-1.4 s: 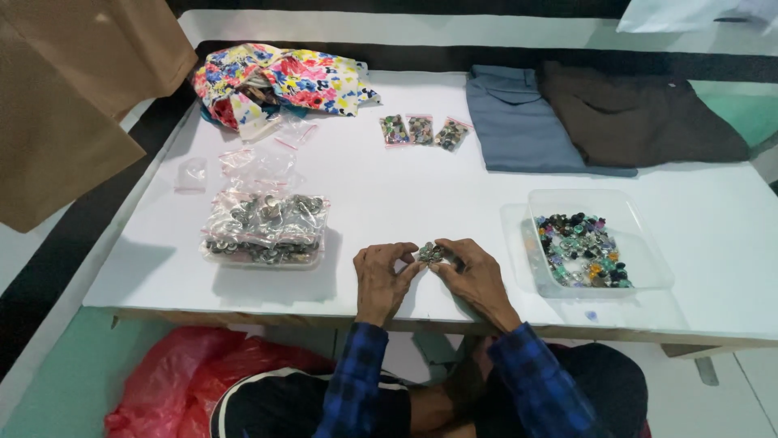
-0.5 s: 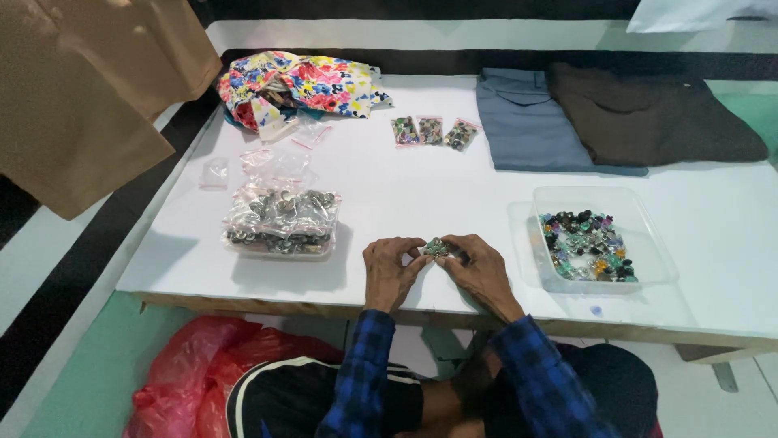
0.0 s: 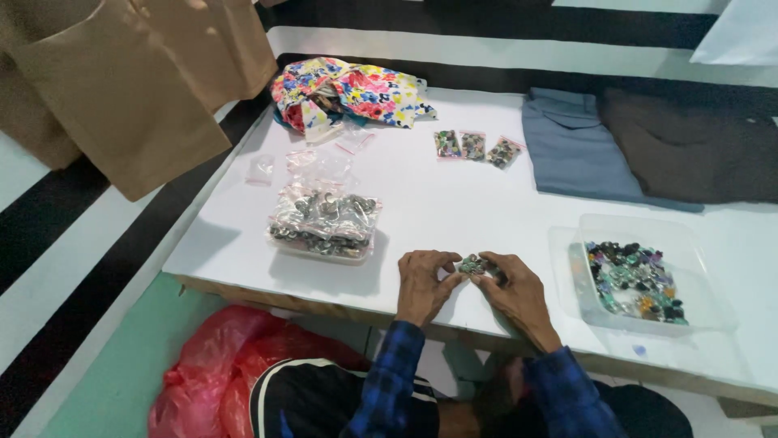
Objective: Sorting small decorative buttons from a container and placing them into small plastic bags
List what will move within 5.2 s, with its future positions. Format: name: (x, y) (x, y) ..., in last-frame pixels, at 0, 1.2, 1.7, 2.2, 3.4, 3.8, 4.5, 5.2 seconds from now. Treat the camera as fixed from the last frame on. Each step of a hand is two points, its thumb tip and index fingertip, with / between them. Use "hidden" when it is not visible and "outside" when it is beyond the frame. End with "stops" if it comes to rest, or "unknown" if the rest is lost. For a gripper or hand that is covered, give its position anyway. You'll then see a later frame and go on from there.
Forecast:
small clear zip bag with red seal: hidden hidden (328, 168) (334, 150) (437, 204) (436, 239) (473, 271) (479, 275)
left hand: (462, 279)/(461, 260) (323, 173)/(324, 160) (303, 155)/(306, 153) (320, 154)/(324, 138) (440, 224)/(430, 227) (453, 253)/(459, 253) (460, 270)/(460, 266) (470, 284)/(472, 274)
right hand: (474, 277)/(483, 253) (371, 157)/(369, 144) (350, 179)/(346, 175) (347, 146)/(344, 144) (452, 213)/(453, 205) (464, 253)/(455, 237) (497, 305)/(483, 285) (507, 287)/(489, 279)

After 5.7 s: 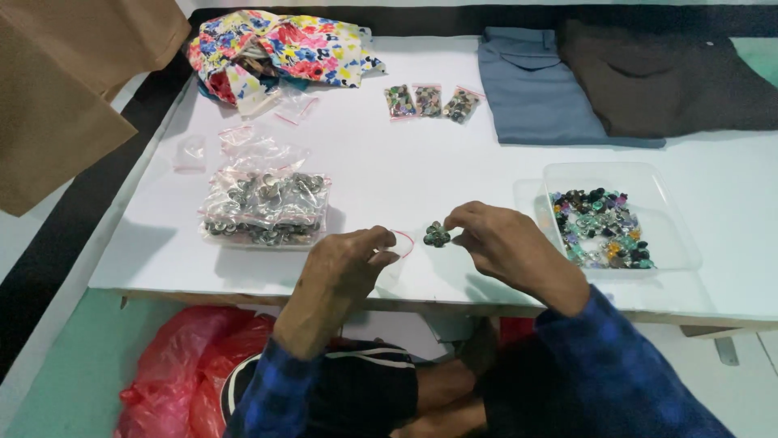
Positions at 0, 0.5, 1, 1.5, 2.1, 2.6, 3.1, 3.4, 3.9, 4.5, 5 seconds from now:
small clear zip bag with red seal: (395, 253) (399, 244) (399, 235) (396, 246) (389, 237) (393, 236) (397, 246) (393, 240) (393, 237) (398, 247) (390, 240)
bunch of grey-green buttons: (436, 235) (433, 234) (426, 239) (426, 239) (426, 239) (426, 239) (426, 239) (426, 239) (446, 236) (406, 218) (387, 251)
left hand: (391, 254)/(389, 247) (391, 249)/(391, 236) (396, 240)/(392, 233) (399, 236)/(395, 233) (379, 238)/(378, 232) (386, 235)/(383, 231) (397, 235)/(391, 231) (390, 238)/(380, 231) (387, 238)/(379, 232) (399, 238)/(388, 233) (387, 240)/(379, 231)
right hand: (459, 241)/(448, 228) (444, 237)/(440, 219) (452, 224)/(451, 214) (412, 221)/(402, 216) (439, 229)/(419, 222) (452, 223)/(441, 220) (411, 219)/(398, 211) (422, 215)/(411, 200) (444, 243)/(439, 230) (411, 221)/(402, 211) (422, 246)/(418, 236)

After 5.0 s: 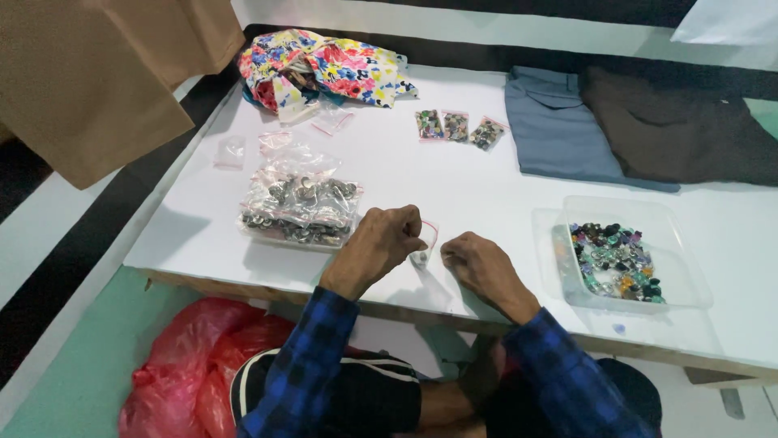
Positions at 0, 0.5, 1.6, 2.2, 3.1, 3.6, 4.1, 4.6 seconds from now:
small clear zip bag with red seal: (423, 248) (430, 255) (455, 260) (468, 257) (462, 242) (455, 245) stops
bunch of grey-green buttons: (419, 258) (430, 262) (456, 270) (466, 269) (477, 249) (467, 242) stops
left hand: (420, 248)/(414, 239) (434, 247)/(426, 241) (444, 246)/(438, 245) (447, 244)/(447, 250) (438, 247)/(434, 232) (428, 239)/(429, 240) (436, 231)/(434, 229) (427, 237)/(426, 242)
right hand: (448, 260)/(444, 250) (447, 235)/(433, 218) (462, 242)/(451, 235) (477, 250)/(467, 231) (482, 256)/(480, 241) (476, 246)/(472, 239) (480, 245)/(473, 244) (481, 245)/(478, 242)

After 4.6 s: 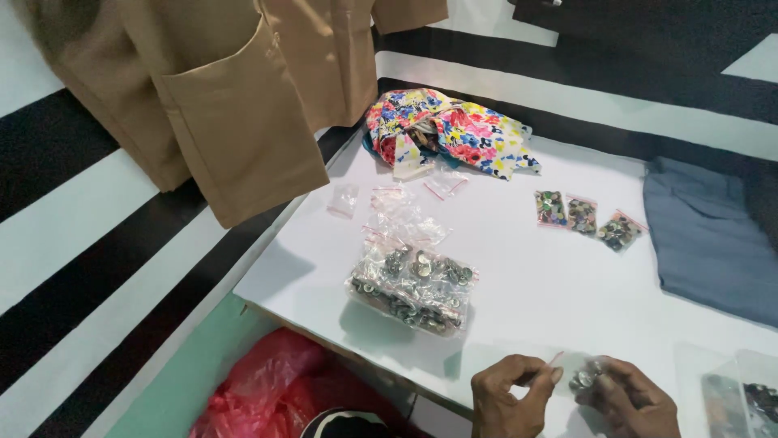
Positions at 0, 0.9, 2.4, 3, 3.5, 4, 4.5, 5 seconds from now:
small clear zip bag with red seal: (577, 375) (565, 394) (543, 375) (536, 379) (532, 385) (539, 381) (514, 373) (511, 362)
bunch of grey-green buttons: (588, 376) (580, 400) (532, 396) (524, 393) (524, 403) (530, 404) (539, 374) (533, 355)
left hand: (555, 370)/(551, 375) (552, 387)/(552, 391) (531, 401)/(521, 386) (530, 399)/(512, 379) (541, 411)/(525, 392) (527, 373)/(525, 373) (489, 374)/(486, 375) (482, 382)/(485, 373)
right hand: (601, 374)/(596, 365) (582, 400)/(575, 388) (569, 354)/(571, 351) (559, 360)/(560, 353) (554, 367)/(550, 364) (532, 399)/(523, 376) (537, 380)/(537, 382) (547, 364)/(545, 352)

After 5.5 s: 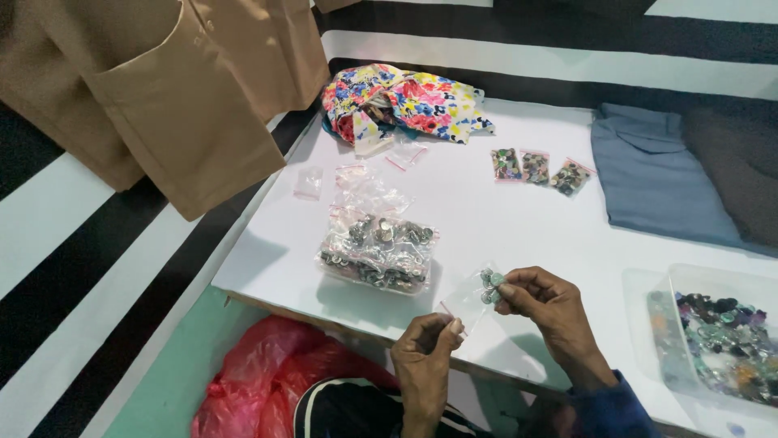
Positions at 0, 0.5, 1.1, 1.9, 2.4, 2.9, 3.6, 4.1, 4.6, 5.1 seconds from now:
small clear zip bag with red seal: (472, 298) (469, 290) (425, 261) (413, 244) (405, 247) (398, 247) (402, 244) (407, 250) stops
bunch of grey-green buttons: (491, 286) (487, 281) (441, 253) (423, 236) (414, 240) hidden hidden hidden hidden hidden
left hand: (455, 321)/(452, 320) (451, 313)/(450, 312) (424, 284)/(405, 282) (413, 267)/(402, 272) (408, 272)/(391, 253) (406, 273)/(393, 259) (409, 273)/(389, 257) (449, 314)/(444, 310) (722, 343)/(723, 323) (667, 337)/(694, 323)
right hand: (503, 289)/(503, 284) (501, 280)/(498, 279) (455, 229)/(454, 232) (430, 221)/(430, 225) (418, 237)/(408, 224) (410, 239)/(392, 226) (418, 233)/(408, 211) (456, 260)/(449, 245) (740, 313)/(727, 307) (732, 359)/(731, 356)

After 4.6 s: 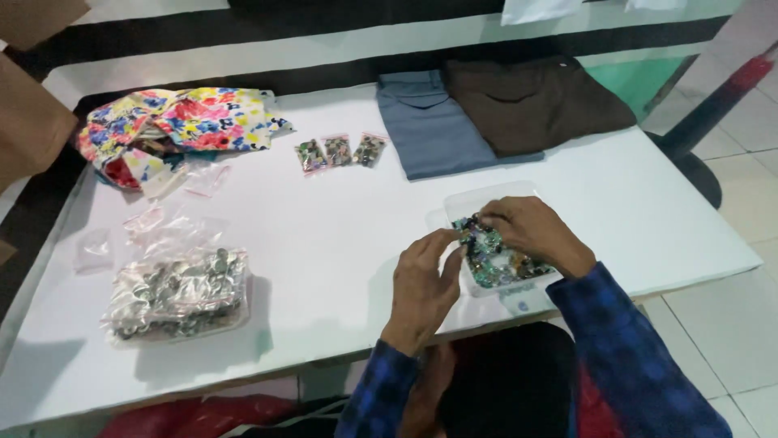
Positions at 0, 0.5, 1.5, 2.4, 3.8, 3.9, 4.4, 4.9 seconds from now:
left hand: (465, 249)/(462, 233) (465, 254)/(481, 234) (467, 240)/(483, 210) (470, 235)/(479, 198) (476, 213)/(487, 202) (474, 216)/(487, 202) (503, 224)/(501, 215) (501, 228)/(500, 224)
right hand: (485, 217)/(481, 215) (504, 252)/(507, 248) (512, 237)/(498, 232) (488, 265)/(471, 241) (532, 211)/(522, 214) (519, 230)/(515, 226) (511, 222)/(505, 220) (516, 218)/(488, 200)

